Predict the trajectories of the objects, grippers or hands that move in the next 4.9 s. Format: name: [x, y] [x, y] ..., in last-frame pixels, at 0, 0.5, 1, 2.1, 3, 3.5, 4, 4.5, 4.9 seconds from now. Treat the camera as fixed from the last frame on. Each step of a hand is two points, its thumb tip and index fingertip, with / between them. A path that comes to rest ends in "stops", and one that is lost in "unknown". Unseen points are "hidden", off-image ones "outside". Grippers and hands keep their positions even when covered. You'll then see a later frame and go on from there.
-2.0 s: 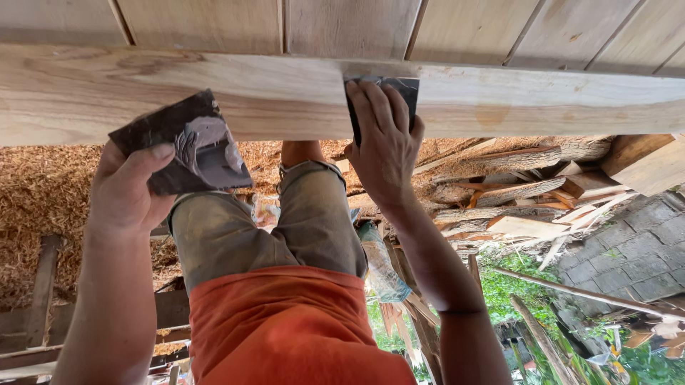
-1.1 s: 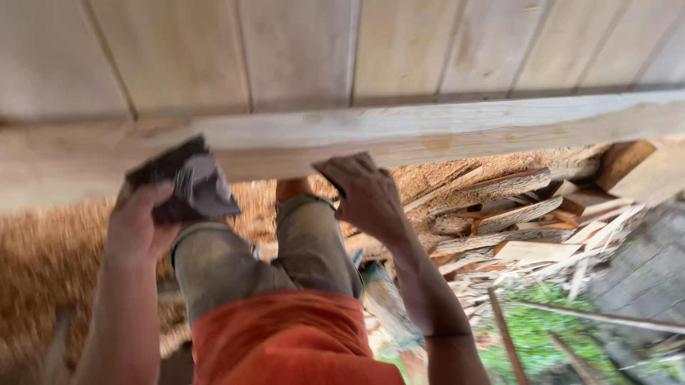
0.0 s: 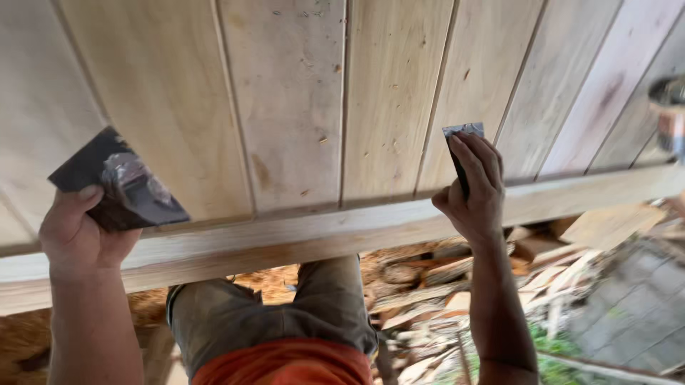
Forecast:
metal scraper with blob of putty: [118, 184] [99, 223] [133, 173] [143, 181] [117, 175] [138, 180] [151, 150] [130, 104] outside
dark metal scraper blade: [462, 152] [385, 22] outside outside outside outside outside outside [312, 14]
left hand: [94, 198]/[111, 181] [75, 230]/[92, 201] [110, 178]/[122, 160] [127, 186]/[132, 174] [103, 181]/[109, 164] [119, 184]/[130, 161] [132, 151]/[143, 126] [112, 101]/[120, 76] outside
right hand: [463, 184]/[456, 142] [396, 73]/[360, 34] [274, 39]/[226, 22] outside outside outside outside outside [321, 8]/[326, 24]

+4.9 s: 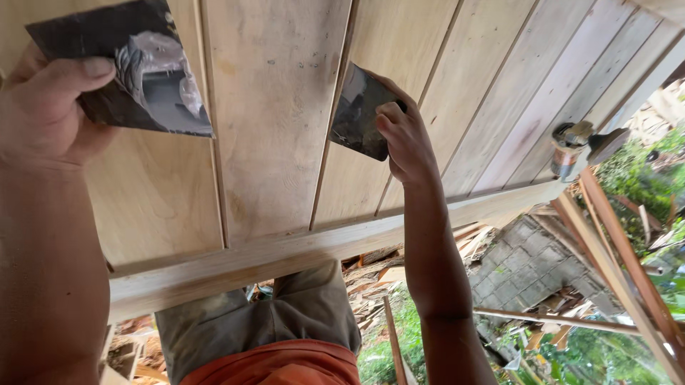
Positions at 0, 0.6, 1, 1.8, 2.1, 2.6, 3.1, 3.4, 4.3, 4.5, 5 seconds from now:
metal scraper with blob of putty: [128, 70] [109, 58] [119, 56] [85, 64] [83, 71] [47, 117] [55, 91] [70, 78] [149, 63] [169, 62] [123, 76]
dark metal scraper blade: [362, 112] [349, 96] [260, 129] [346, 92] [266, 142] [360, 134] [369, 106] [362, 81] [346, 79] [349, 66] [353, 79]
left hand: [108, 74]/[119, 52] [87, 48]/[92, 21] [93, 49]/[102, 23] [56, 60]/[81, 34] [64, 57]/[87, 33] outside/[23, 70] [7, 73]/[41, 43] [30, 64]/[74, 46] [123, 54]/[150, 31] [144, 51]/[174, 32] [95, 64]/[122, 38]
right hand: [375, 115]/[371, 119] [349, 107]/[347, 102] [252, 176]/[250, 100] [352, 110]/[343, 65] [300, 176]/[258, 113] [372, 152]/[360, 126] [378, 125]/[369, 78] [362, 109]/[354, 73] [339, 98]/[351, 57] [310, 98]/[340, 74] [358, 101]/[357, 48]

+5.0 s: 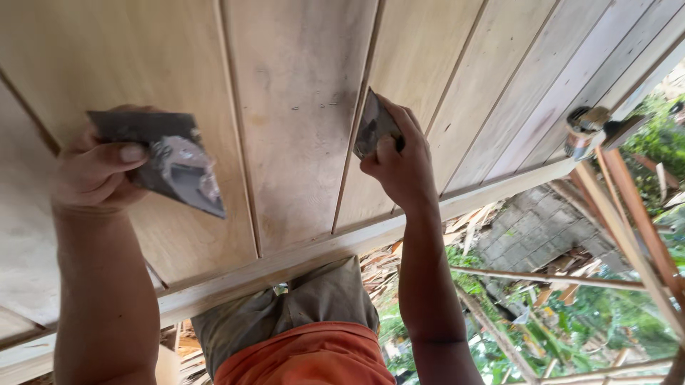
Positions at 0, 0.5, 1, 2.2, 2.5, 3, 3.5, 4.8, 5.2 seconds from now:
metal scraper with blob of putty: [163, 157] [149, 162] [121, 175] [151, 179] [153, 162] [140, 110] [292, 202] [229, 221] [195, 224]
dark metal scraper blade: [374, 126] [301, 168] [375, 131] [380, 128] [308, 252] [331, 274] [402, 225] [340, 215] [357, 171]
left hand: [137, 151]/[158, 124] [119, 161]/[150, 138] [91, 178]/[122, 149] [122, 173]/[153, 151] [120, 163]/[148, 138] [119, 176]/[142, 152] [288, 214]/[285, 185] [227, 216]/[232, 212] [176, 221]/[166, 217]
right hand: [379, 148]/[377, 96] [303, 219]/[288, 153] [372, 163]/[379, 103] [371, 160]/[380, 100] [338, 279]/[290, 245] [352, 296]/[318, 265] [403, 244]/[411, 217] [360, 230]/[326, 213] [381, 204]/[345, 167]

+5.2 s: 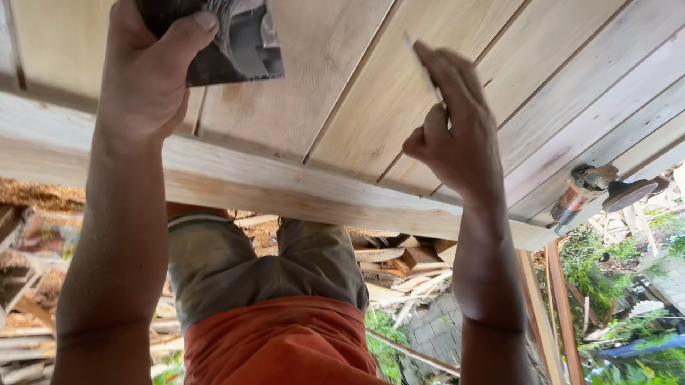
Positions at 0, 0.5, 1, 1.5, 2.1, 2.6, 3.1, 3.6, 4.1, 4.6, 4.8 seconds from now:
metal scraper with blob of putty: [227, 37] [230, 4] [216, 28] [193, 16] outside [161, 2] outside [208, 29] [222, 33] [209, 25] [196, 24]
dark metal scraper blade: [424, 66] [374, 158] [390, 158] [360, 171] [389, 142] [363, 153] [404, 103] [426, 126] [434, 115] [416, 148] [376, 178]
left hand: [205, 20]/[198, 2] outside outside outside/[179, 0] [154, 9]/[142, 7] outside outside outside outside outside outside
right hand: [430, 122]/[417, 50] [393, 172]/[394, 146] [388, 176]/[395, 175] [349, 202]/[357, 149] [376, 172]/[396, 180] [348, 191]/[369, 133] [389, 136]/[407, 144] [423, 158]/[433, 107] [405, 144]/[420, 96] [413, 175]/[420, 131] [371, 198]/[382, 164]

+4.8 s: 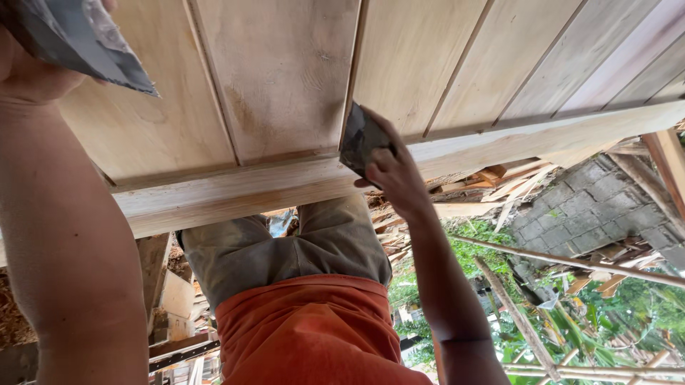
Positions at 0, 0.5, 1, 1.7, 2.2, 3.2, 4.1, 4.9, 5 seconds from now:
metal scraper with blob of putty: [84, 43] [104, 57] [151, 52] [256, 63] [177, 80] [137, 80] [8, 8] outside outside
dark metal scraper blade: [363, 141] [360, 138] [368, 136] [349, 132] [360, 124] [278, 105] outside outside outside
left hand: [32, 10]/outside [86, 26]/[117, 7] [115, 35]/[131, 9] [249, 63]/[260, 11] [124, 87]/[160, 21] [128, 80]/[124, 18] outside outside outside
right hand: [361, 167]/[366, 122] [360, 164]/[354, 138] [355, 170]/[367, 123] [352, 149]/[345, 85] [363, 160]/[352, 106] [294, 155]/[242, 112] outside outside outside

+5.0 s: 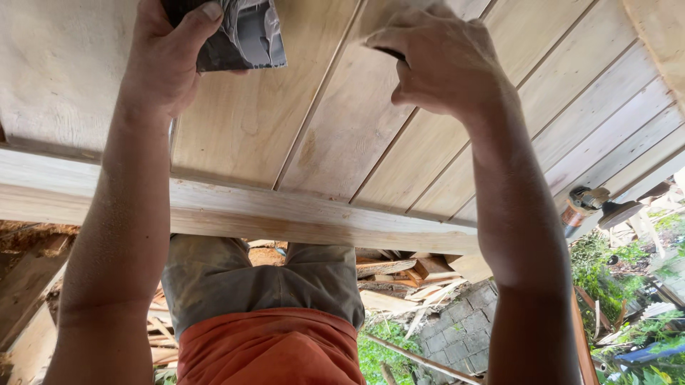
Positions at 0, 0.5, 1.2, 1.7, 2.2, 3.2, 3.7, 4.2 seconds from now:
metal scraper with blob of putty: [236, 34] [236, 42] [262, 43] [215, 61] [180, 173] [166, 227] [109, 224] [118, 213]
dark metal scraper blade: [387, 50] [392, 75] [399, 107] [406, 206] [378, 205] [359, 188] [323, 187] [312, 217]
left hand: [212, 6]/outside [210, 11]/[220, 6] [240, 11]/[253, 10] [182, 39]/[188, 16] [126, 173]/[146, 152] [126, 239]/[142, 225] [88, 224]/[105, 202] [88, 223]/[104, 199]
right hand: [399, 88]/[373, 34] [413, 41]/[421, 4] [422, 145]/[393, 110] [417, 227]/[389, 192] [390, 240]/[365, 210] [376, 226]/[346, 199] [344, 224]/[299, 203] [334, 228]/[314, 197]

